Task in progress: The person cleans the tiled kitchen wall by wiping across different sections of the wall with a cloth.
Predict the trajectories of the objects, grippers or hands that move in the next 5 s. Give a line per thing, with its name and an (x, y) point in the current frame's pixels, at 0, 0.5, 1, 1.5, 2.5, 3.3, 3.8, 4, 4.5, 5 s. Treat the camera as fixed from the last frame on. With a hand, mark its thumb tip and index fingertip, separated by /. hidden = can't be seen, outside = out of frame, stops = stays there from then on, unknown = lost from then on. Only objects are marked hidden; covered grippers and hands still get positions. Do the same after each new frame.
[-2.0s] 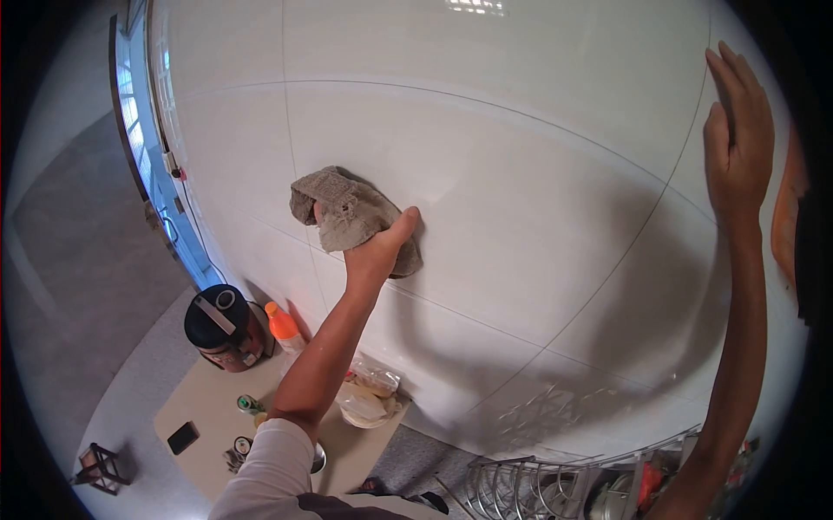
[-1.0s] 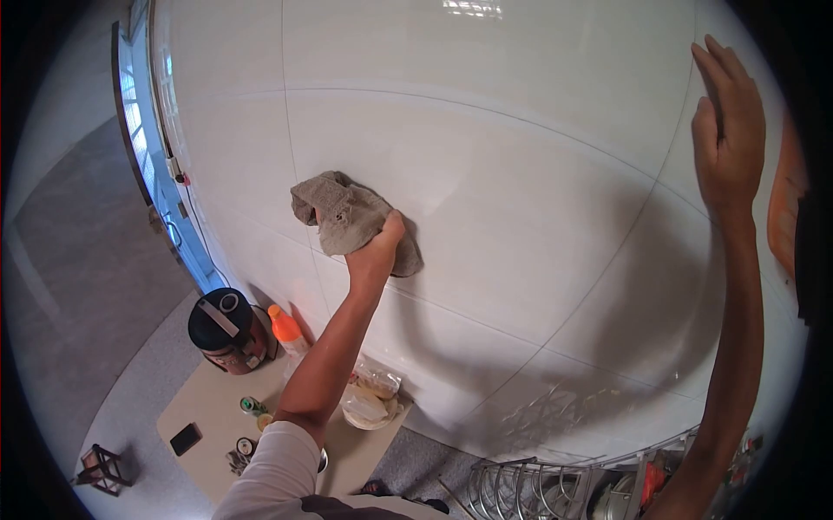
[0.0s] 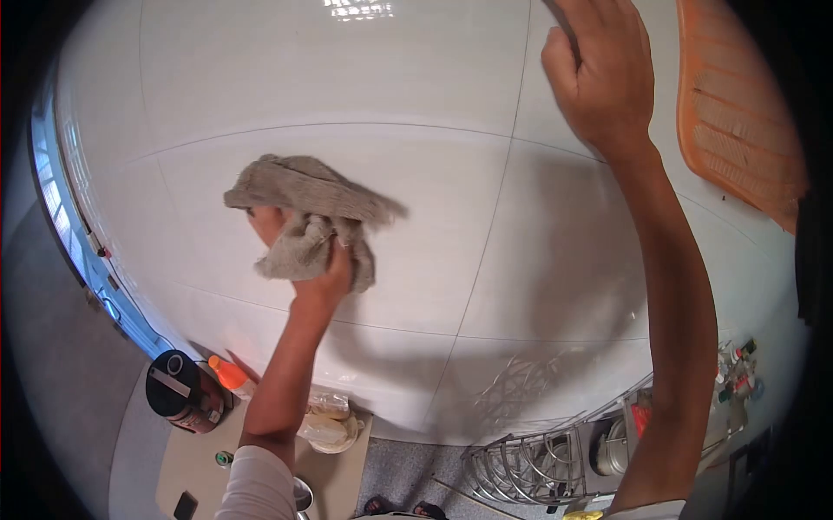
gray-brown cleaning cloth: (312, 216) (461, 218) (187, 192) (415, 97) outside outside (153, 30) (144, 124) (472, 313) (418, 449)
left hand: (339, 222)/(311, 190) (446, 234)/(445, 208) (204, 188)/(171, 174) (416, 136)/(414, 81) outside outside (165, 15)/(152, 11) (148, 106)/(143, 111) (449, 328)/(454, 320) (413, 440)/(417, 434)

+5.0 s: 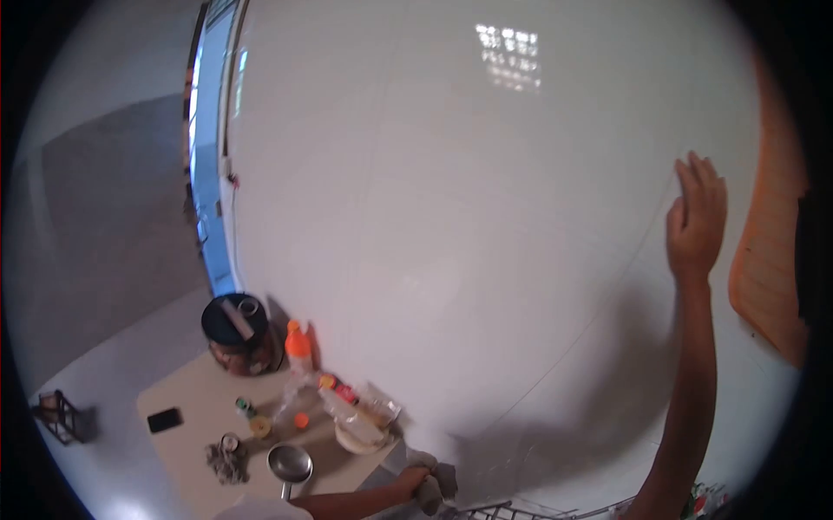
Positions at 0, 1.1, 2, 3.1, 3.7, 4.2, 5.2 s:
gray-brown cleaning cloth: (432, 481) (594, 168) (586, 173) (586, 174) (586, 174) (585, 174) (487, 171)
left hand: (433, 471)/(438, 469) (402, 476)/(413, 474) (401, 474)/(410, 472) (408, 471)/(415, 470) (407, 474)/(414, 473) (407, 474)/(413, 473) (399, 477)/(407, 473)
right hand: (688, 200)/(683, 162) (585, 190)/(565, 155) (564, 180)/(556, 148) (564, 180)/(555, 148) (562, 180)/(554, 148) (562, 180)/(553, 150) (472, 192)/(463, 168)

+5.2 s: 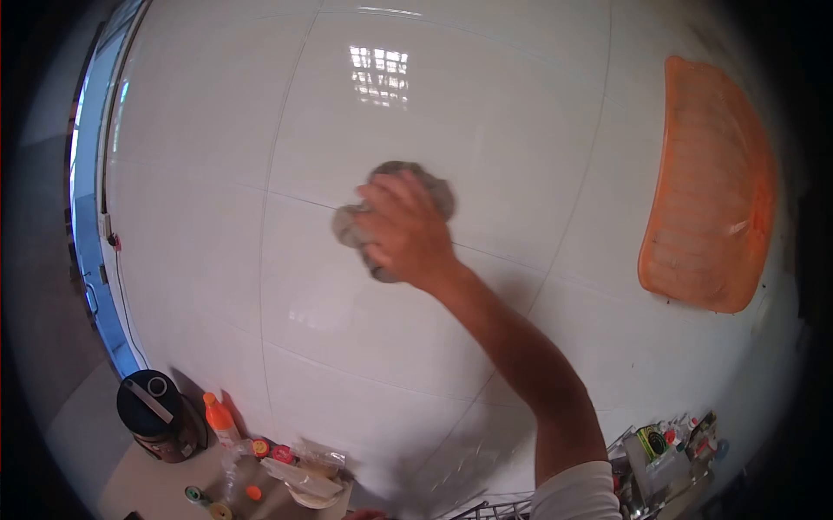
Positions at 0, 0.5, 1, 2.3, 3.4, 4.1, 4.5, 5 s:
gray-brown cleaning cloth: (393, 216) (604, 190) (407, 196) (488, 185) (410, 352) (425, 381) (423, 468) (422, 514)
left hand: (378, 519)/(383, 513) outside outside outside outside outside (379, 479)/(379, 480) (396, 395)/(389, 405)
right hand: (378, 239)/(368, 216) (602, 182)/(616, 162) (396, 199)/(373, 171) (472, 190)/(466, 152) (389, 376)/(384, 372) (410, 393)/(397, 388) (432, 456)/(426, 452) (433, 495)/(426, 493)

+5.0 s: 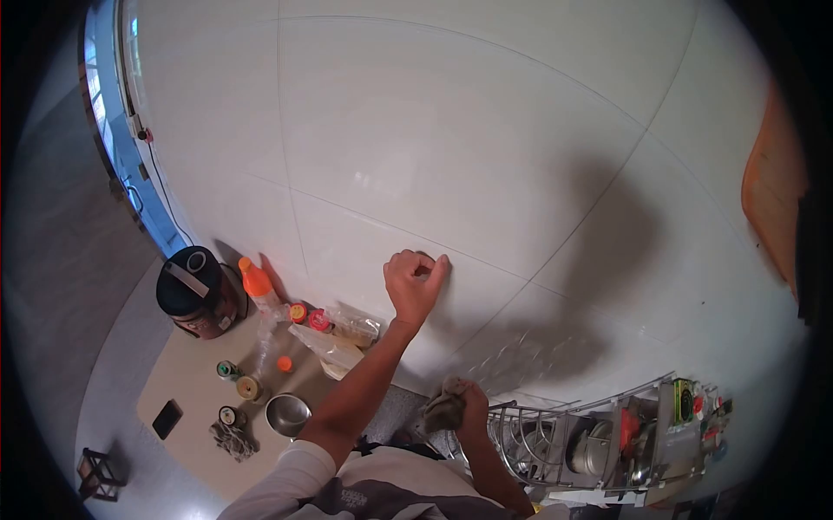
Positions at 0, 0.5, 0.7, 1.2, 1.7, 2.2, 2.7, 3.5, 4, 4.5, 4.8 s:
gray-brown cleaning cloth: (444, 407) (444, 401) (444, 401) (443, 392) (438, 380) (438, 384) (526, 312) (519, 302) (422, 336) (334, 210) (480, 281)
left hand: (439, 258)/(429, 270) (436, 260)/(427, 271) (436, 260)/(427, 271) (433, 258)/(423, 268) (438, 259)/(426, 269) (434, 259)/(426, 268) (419, 257)/(425, 266) (412, 256)/(423, 269) (417, 325)/(421, 318) (344, 217)/(332, 203) (486, 298)/(486, 274)
right hand: (460, 386)/(454, 382) (455, 382)/(451, 376) (455, 380)/(449, 374) (459, 371)/(452, 365) (457, 365)/(453, 353) (457, 369)/(453, 359) (534, 321)/(546, 307) (509, 301)/(519, 282) (435, 336)/(431, 312) (689, 165)/(689, 138) (686, 162)/(687, 130)

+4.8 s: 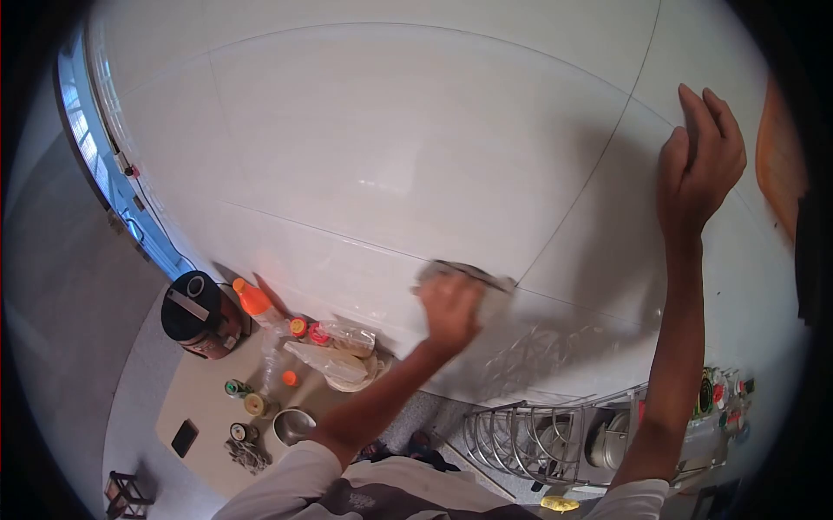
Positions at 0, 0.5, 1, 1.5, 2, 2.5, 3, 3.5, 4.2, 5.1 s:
gray-brown cleaning cloth: (465, 289) (310, 243) (453, 275) (365, 264) (279, 276) (418, 327) (360, 306) (355, 296) (472, 243) (324, 199)
left hand: (474, 305)/(470, 281) (331, 245)/(315, 237) (452, 299)/(448, 265) (381, 265)/(342, 252) (288, 266)/(288, 262) (412, 318)/(419, 314) (370, 309)/(364, 306) (352, 289)/(344, 271) (463, 260)/(460, 214) (319, 198)/(297, 170)

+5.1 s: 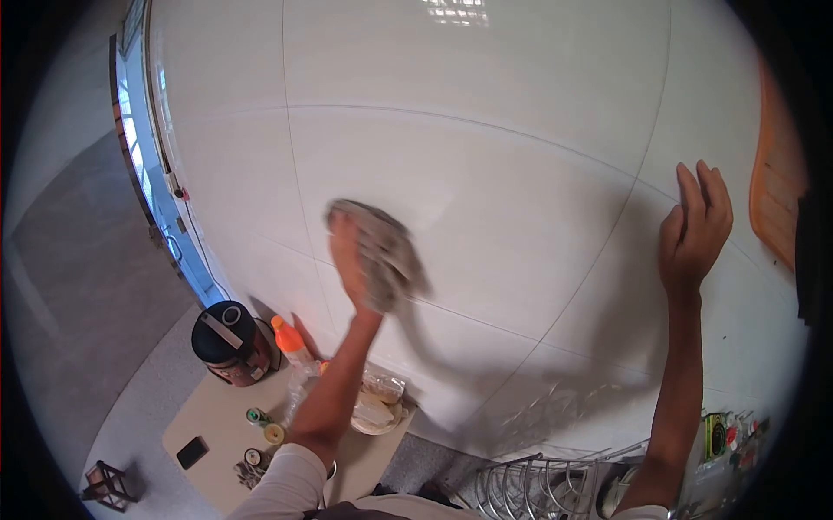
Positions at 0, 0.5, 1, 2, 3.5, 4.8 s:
gray-brown cleaning cloth: (379, 253) (520, 324) (499, 327) (501, 325) (499, 336) (582, 236)
left hand: (375, 253)/(357, 226) (507, 340)/(524, 317) (505, 336)/(517, 311) (500, 329)/(522, 307) (503, 342)/(518, 318) (568, 251)/(597, 205)

